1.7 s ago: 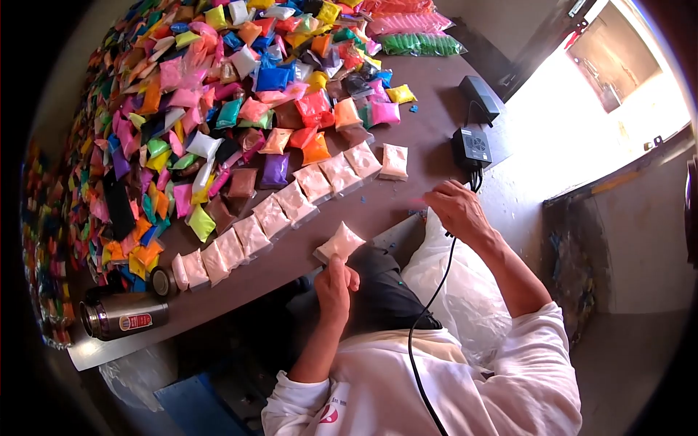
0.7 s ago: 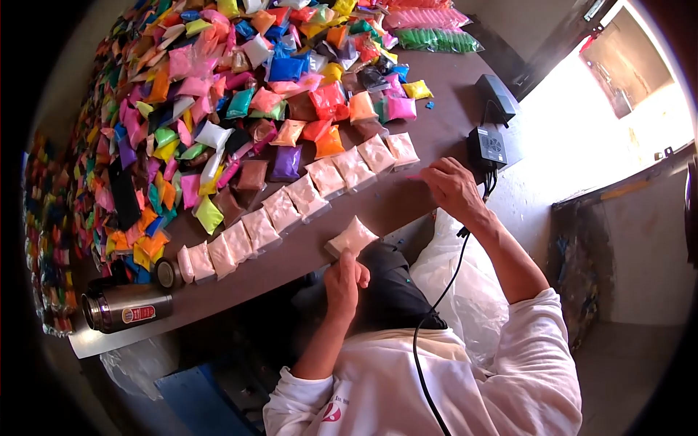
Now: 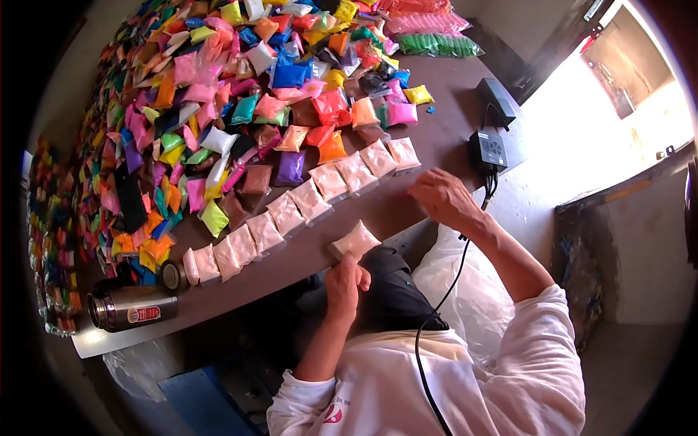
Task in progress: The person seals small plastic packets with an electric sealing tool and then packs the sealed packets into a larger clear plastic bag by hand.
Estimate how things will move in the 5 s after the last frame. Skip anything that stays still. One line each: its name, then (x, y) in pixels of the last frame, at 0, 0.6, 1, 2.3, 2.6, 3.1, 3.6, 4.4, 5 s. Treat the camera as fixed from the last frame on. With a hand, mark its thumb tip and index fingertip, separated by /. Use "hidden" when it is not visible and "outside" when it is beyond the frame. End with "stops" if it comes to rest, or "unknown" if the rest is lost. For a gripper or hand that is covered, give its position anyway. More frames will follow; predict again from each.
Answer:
thin pink plastic stick: (409, 192) (411, 160) (380, 191) (416, 215) (404, 201) (396, 231) (390, 239) (427, 217) (382, 253)
right hand: (422, 193)/(416, 191) (421, 160)/(417, 159) (398, 193)/(391, 190) (434, 217)/(423, 216) (420, 205)/(408, 201) (409, 235)/(411, 233) (397, 242)/(401, 243) (435, 226)/(437, 226) (395, 260)/(397, 259)

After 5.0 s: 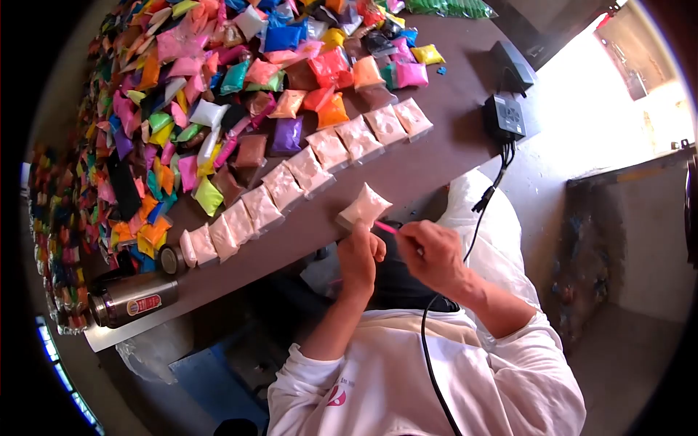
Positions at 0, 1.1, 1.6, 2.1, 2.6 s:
thin pink plastic stick: (388, 229) (388, 207) (445, 113) (447, 97) (426, 118)
small pale peach packet: (365, 207) (381, 204) (446, 108) (430, 104) (430, 104)
left hand: (360, 221)/(366, 254) (377, 211)/(398, 241) (383, 248)/(379, 276) (340, 263)/(343, 280) (336, 263)/(340, 278)
right hand: (403, 236)/(406, 236) (396, 211)/(401, 221) (450, 117)/(461, 125) (445, 103)/(447, 98) (420, 121)/(421, 112)

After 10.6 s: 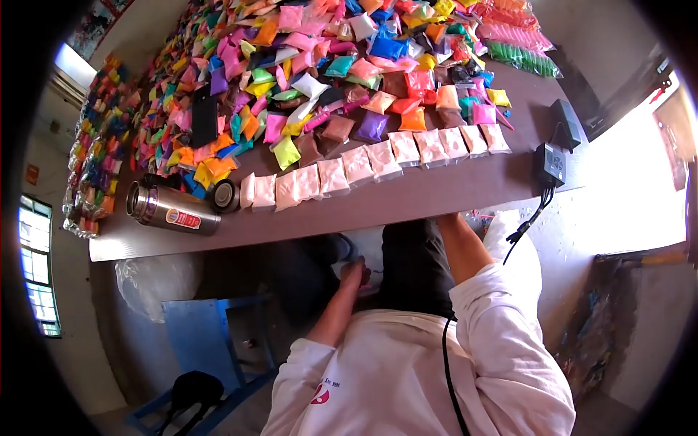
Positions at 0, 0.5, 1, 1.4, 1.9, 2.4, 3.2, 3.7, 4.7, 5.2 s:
clear plastic packing bag: hidden hidden hidden hidden hidden hidden hidden hidden (576, 312) (431, 269)
left hand: (362, 256)/(360, 267) (365, 258)/(365, 269) (366, 261)/(368, 272) (365, 283)/(360, 284) (372, 287)/(368, 286) (373, 281)/(370, 278) (373, 271)/(370, 264) (374, 267)/(372, 264) (368, 257)/(369, 264) (332, 273)/(345, 296)
right hand: (420, 182)/(425, 182) (428, 203)/(430, 209) (445, 183)/(446, 190) (455, 196)/(457, 202) (442, 209)/(444, 214) (438, 192)/(442, 198) (454, 241)/(454, 238) (505, 348)/(507, 356) (589, 300)/(586, 308) (507, 205)/(495, 194)

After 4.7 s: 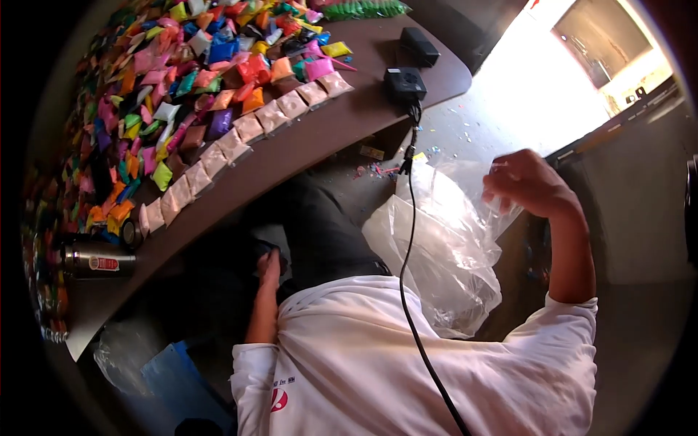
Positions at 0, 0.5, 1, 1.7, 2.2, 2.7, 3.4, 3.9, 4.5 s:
clear plastic packing bag: (480, 202) (254, 209) (236, 216) (233, 257) (219, 256) (220, 255) (219, 248) (259, 211) (273, 220)
left hand: (273, 246)/(278, 252) (226, 265)/(245, 283) (206, 275)/(236, 282) (202, 281)/(233, 277) (213, 283)/(246, 264) (234, 276)/(249, 289) (233, 281)/(254, 293) (245, 277)/(269, 288) (253, 271)/(272, 287)
right hand: (487, 181)/(492, 193) (291, 116)/(274, 113) (290, 159)/(279, 157) (289, 246)/(277, 250) (294, 278)/(284, 277) (301, 298)/(281, 292) (286, 251)/(277, 243) (283, 268)/(288, 266) (271, 291)/(260, 276)

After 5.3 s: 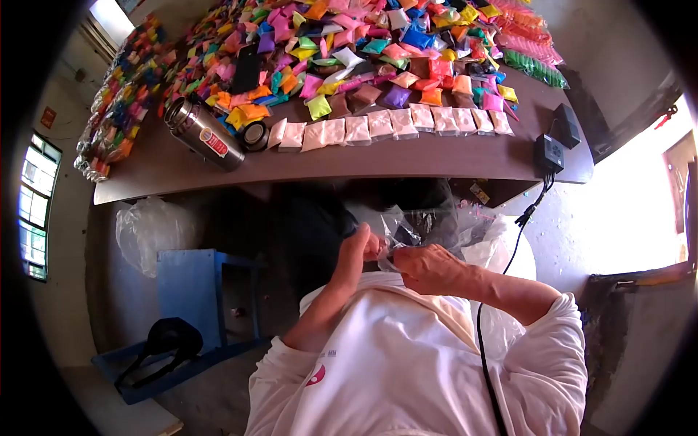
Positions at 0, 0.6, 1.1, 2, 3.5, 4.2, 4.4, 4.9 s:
clear plastic packing bag: (428, 230) (425, 234) (422, 233) (419, 236) (411, 235) (425, 226) (422, 225) (412, 226)
left hand: (363, 226)/(375, 249) (377, 240)/(378, 254) (367, 232)/(378, 243) (373, 229)/(383, 240) (382, 239)/(380, 242) (385, 237)/(383, 244) (381, 238)/(379, 242) (383, 243)/(379, 246)
right hand: (408, 276)/(403, 270) (392, 287)/(380, 270) (419, 280)/(420, 277) (400, 291)/(407, 287) (412, 275)/(404, 263) (406, 266)/(398, 243) (409, 268)/(399, 236) (407, 269)/(410, 247)

